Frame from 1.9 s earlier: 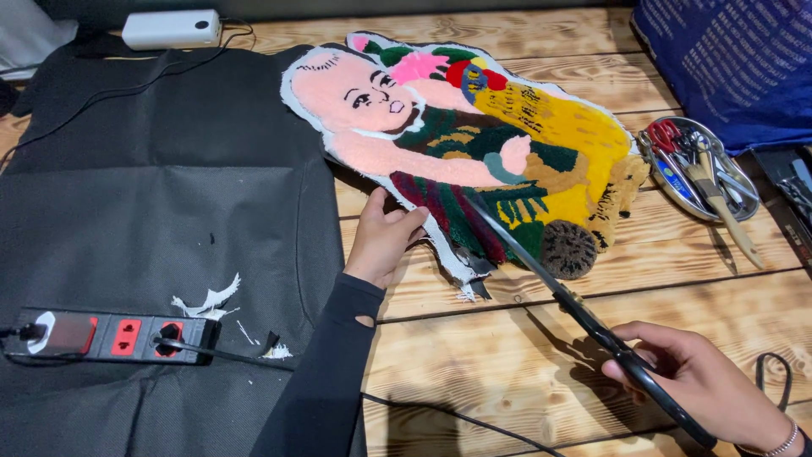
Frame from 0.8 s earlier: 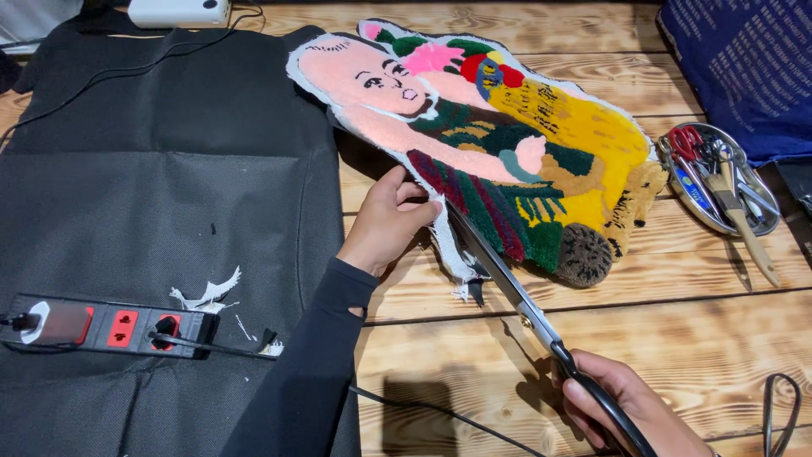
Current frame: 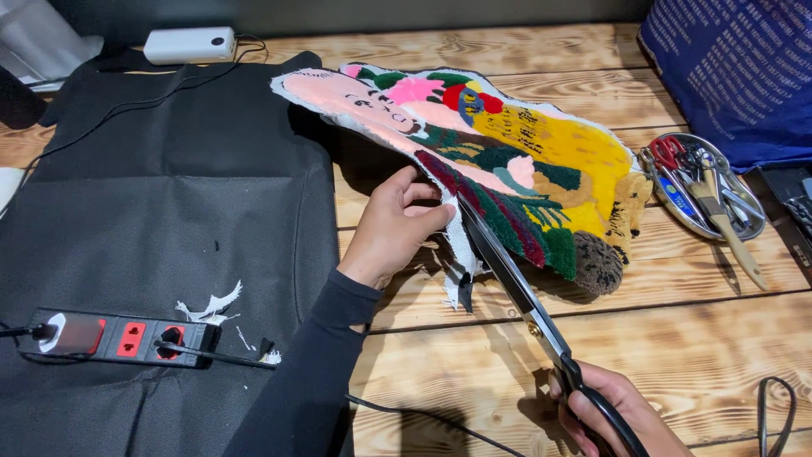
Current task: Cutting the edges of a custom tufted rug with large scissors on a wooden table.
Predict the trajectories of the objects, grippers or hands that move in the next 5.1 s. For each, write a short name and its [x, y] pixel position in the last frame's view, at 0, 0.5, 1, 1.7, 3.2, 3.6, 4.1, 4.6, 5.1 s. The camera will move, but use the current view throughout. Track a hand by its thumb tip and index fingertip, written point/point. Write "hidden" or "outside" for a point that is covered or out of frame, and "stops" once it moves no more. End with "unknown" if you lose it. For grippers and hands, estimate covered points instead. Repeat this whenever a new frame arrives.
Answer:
colorful tufted rug: [476, 163] [476, 163] [476, 163] [471, 162] [470, 168] [473, 179] [456, 181] [455, 174] [459, 170]
large black scissors: [542, 325] [539, 324] [536, 322] [533, 329] [524, 372] [502, 389] [490, 382] [492, 373] [507, 369]
long white backing fabric strip: [459, 251] [460, 252] [460, 251] [449, 261] [455, 269] [456, 289] [449, 287] [448, 282] [452, 276]
left hand: [451, 208]/[448, 176] [450, 213]/[447, 180] [449, 215]/[447, 183] [439, 228]/[438, 191] [430, 191]/[437, 202] [442, 211]/[451, 221] [435, 221]/[443, 231] [431, 217]/[441, 228] [430, 213]/[441, 223]
right hand: [566, 397]/[553, 396] [564, 395]/[551, 397] [560, 391]/[551, 396] [555, 393]/[557, 406] [571, 448]/[531, 431] outside outside [493, 451]/outside [545, 444]/[508, 456]

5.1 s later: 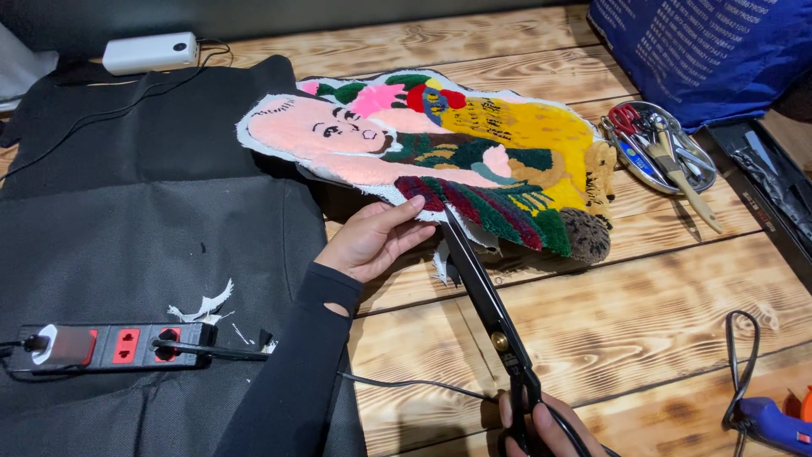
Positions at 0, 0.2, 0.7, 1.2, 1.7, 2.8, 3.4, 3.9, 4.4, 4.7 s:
colorful tufted rug: [438, 155] [440, 153] [444, 151] [447, 151] [444, 150] [451, 145] [462, 120] [463, 116] stops
large black scissors: [500, 340] [508, 337] [516, 336] [514, 332] [510, 334] [576, 328] [556, 284] [576, 247] [512, 243] [492, 219]
long white backing fabric strip: [440, 258] [442, 256] [447, 255] [450, 257] [448, 255] [456, 229] [444, 213] [432, 210] [418, 200] [412, 196]
left hand: [414, 199]/[425, 208] [415, 198]/[427, 204] [418, 195]/[430, 202] [420, 196]/[432, 203] [418, 196]/[433, 203] [430, 170]/[422, 167] [421, 126]/[418, 119] [404, 131]/[403, 124] [409, 118]/[409, 107] [410, 116]/[411, 104]
right hand: [540, 404]/[508, 421] [553, 396]/[515, 418] [569, 393]/[525, 396] [562, 386]/[526, 399] [535, 392]/[518, 399] [612, 394]/[617, 352] [586, 344]/[585, 324] [590, 297]/[594, 278] [534, 292]/[539, 305] [512, 266]/[514, 287]

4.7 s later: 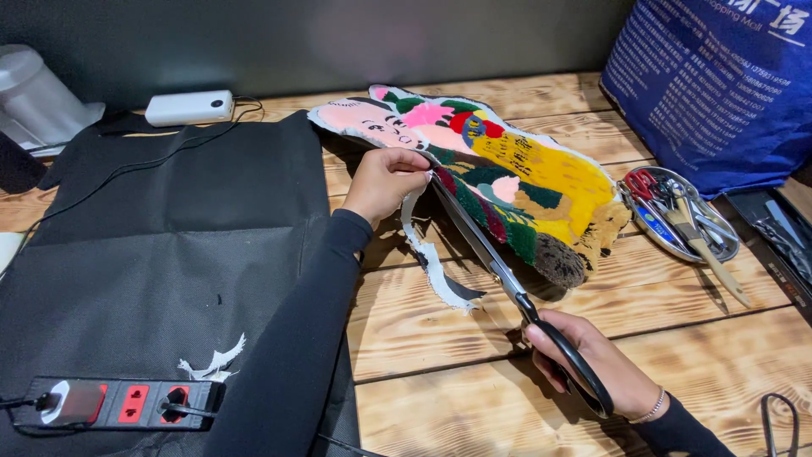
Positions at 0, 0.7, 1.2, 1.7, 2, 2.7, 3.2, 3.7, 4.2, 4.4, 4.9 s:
colorful tufted rug: [480, 175] [481, 175] [480, 174] [481, 174] [479, 177] [484, 197] [484, 197] [484, 197] [494, 196] [487, 188] [489, 186]
large black scissors: [506, 279] [502, 270] [505, 262] [501, 267] [498, 275] [521, 299] [549, 300] [586, 295] [631, 254] [619, 223] [598, 190]
long white backing fabric strip: [426, 253] [427, 251] [427, 252] [426, 252] [423, 254] [409, 267] [310, 243] [232, 287] stops
left hand: [426, 178]/[428, 167] [428, 178]/[428, 165] [427, 182]/[428, 169] [426, 183]/[427, 170] [419, 197]/[422, 180] [402, 274]/[404, 266] [289, 201]/[294, 192] [168, 234]/[151, 226] [391, 212]/[385, 229] [392, 190]/[390, 204] [404, 156]/[403, 161]
right hand: [527, 329]/[530, 351] [519, 319]/[520, 336] [540, 311]/[538, 338] [523, 321]/[518, 342] [521, 332]/[522, 353] [569, 343]/[583, 382] [601, 345]/[587, 370] [623, 350]/[616, 367] [640, 297]/[635, 294] [624, 254]/[619, 253] [604, 221]/[601, 226]

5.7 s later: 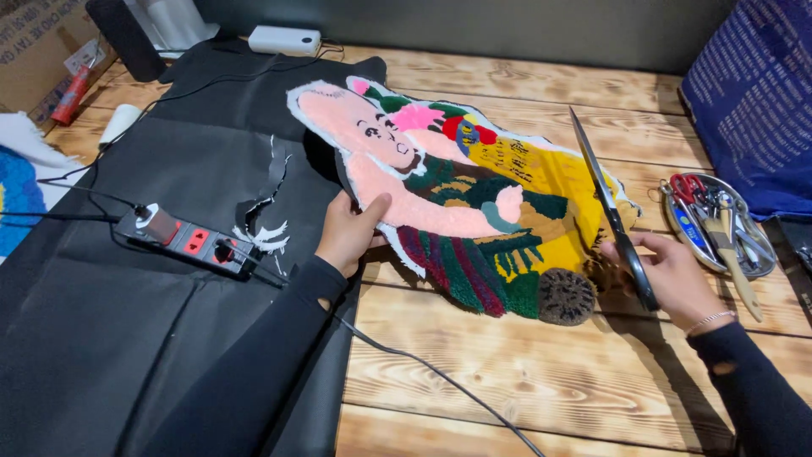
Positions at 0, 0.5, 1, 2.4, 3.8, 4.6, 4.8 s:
colorful tufted rug: [459, 193] [460, 196] [460, 191] [456, 177] stops
large black scissors: [610, 211] [571, 338] [559, 349] [538, 324] [541, 329] [548, 336] [543, 336]
left hand: [388, 195]/[384, 189] [420, 257]/[391, 199] [424, 255]/[390, 191] [417, 241]/[389, 180] [418, 236]/[388, 175] stops
right hand: [608, 249]/[609, 252] [614, 410]/[616, 384] [595, 413]/[605, 390] [567, 369]/[569, 346] [563, 371]/[567, 351] [577, 385]/[581, 364] [571, 386]/[577, 366]

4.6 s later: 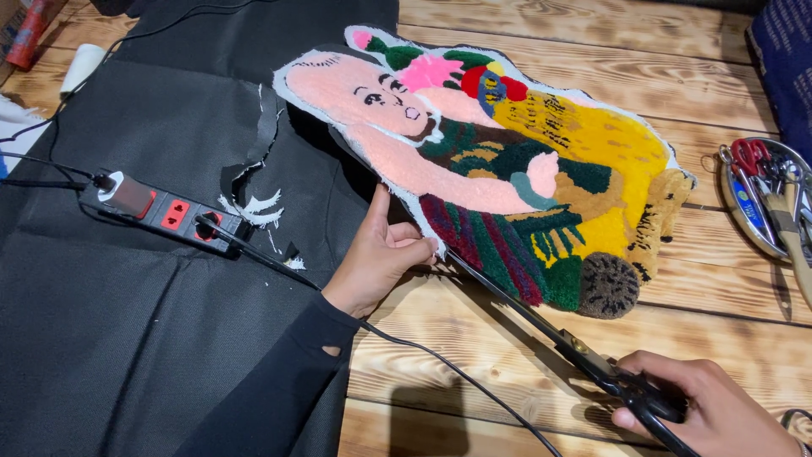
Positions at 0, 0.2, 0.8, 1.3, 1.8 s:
large black scissors: [582, 353] [576, 352] [567, 346] [562, 339] [567, 337]
right hand: [615, 417]/[619, 388] [608, 416]/[613, 388] [595, 410]/[599, 383] [589, 401]/[603, 375] [595, 399]/[600, 368]

